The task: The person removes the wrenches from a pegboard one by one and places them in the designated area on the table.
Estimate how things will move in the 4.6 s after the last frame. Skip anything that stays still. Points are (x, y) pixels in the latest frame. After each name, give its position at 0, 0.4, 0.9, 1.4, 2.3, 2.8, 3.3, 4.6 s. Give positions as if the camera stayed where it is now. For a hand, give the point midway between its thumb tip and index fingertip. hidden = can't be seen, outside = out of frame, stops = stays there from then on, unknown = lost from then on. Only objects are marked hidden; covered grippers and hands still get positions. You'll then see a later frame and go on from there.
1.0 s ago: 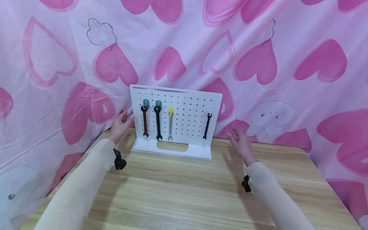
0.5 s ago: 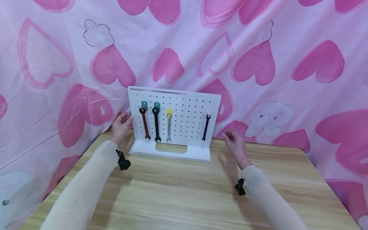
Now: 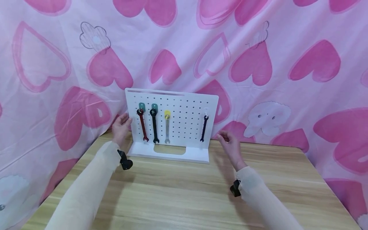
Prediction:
right hand: (220, 134) (217, 134) (213, 135) (211, 133) (208, 133) (207, 132) (205, 133) (203, 133)

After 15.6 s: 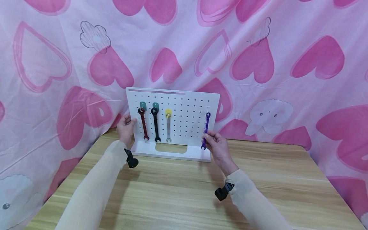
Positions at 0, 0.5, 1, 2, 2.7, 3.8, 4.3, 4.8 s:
purple wrench: (206, 131) (206, 131) (208, 131) (217, 135) (224, 138) (231, 146) (233, 150) (232, 154)
right hand: (206, 134) (207, 134) (209, 134) (219, 138) (224, 141) (232, 149) (234, 153) (234, 156)

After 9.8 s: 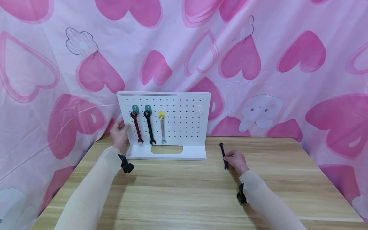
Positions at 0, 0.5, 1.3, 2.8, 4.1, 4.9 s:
right hand: (226, 159) (226, 159) (226, 159) (226, 158) (223, 150) (195, 141)

